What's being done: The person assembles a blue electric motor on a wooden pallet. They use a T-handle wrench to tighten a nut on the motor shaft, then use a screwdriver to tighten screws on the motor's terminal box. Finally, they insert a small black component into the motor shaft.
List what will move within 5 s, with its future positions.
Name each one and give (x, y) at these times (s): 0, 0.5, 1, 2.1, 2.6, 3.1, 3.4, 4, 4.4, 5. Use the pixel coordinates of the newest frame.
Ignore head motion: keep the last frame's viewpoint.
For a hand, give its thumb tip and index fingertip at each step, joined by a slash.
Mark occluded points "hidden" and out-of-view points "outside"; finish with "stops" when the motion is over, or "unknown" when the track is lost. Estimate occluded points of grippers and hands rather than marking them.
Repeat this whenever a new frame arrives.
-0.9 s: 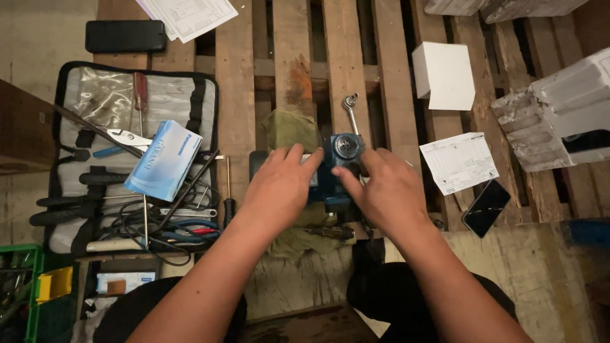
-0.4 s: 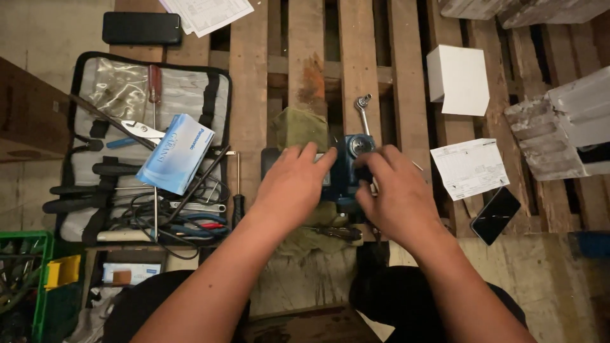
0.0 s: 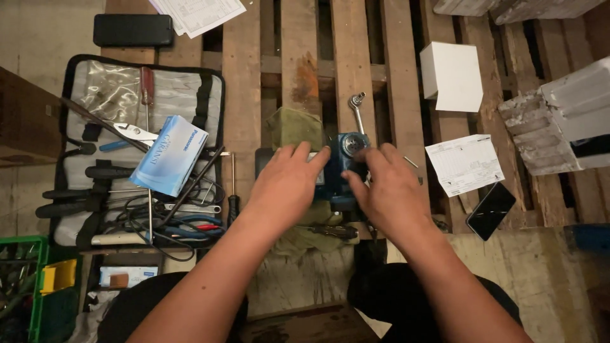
right hand: (351, 176)/(358, 159) (355, 180)/(347, 162) (353, 178)/(352, 159) (346, 177)/(366, 173) (346, 173)/(362, 173) (359, 180)/(349, 155) (366, 177)/(353, 158) (357, 179)/(355, 163) (347, 171)/(369, 172) (352, 176)/(368, 169)

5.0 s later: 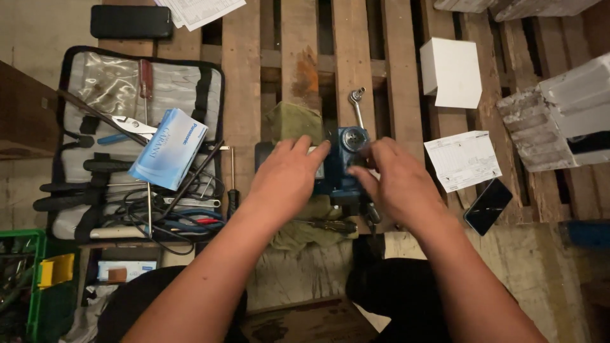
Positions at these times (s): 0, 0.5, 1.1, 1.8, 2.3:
right hand: (352, 170)/(369, 163) (361, 183)/(352, 154) (345, 170)/(367, 157) (353, 175)/(352, 153) (352, 175)/(365, 157)

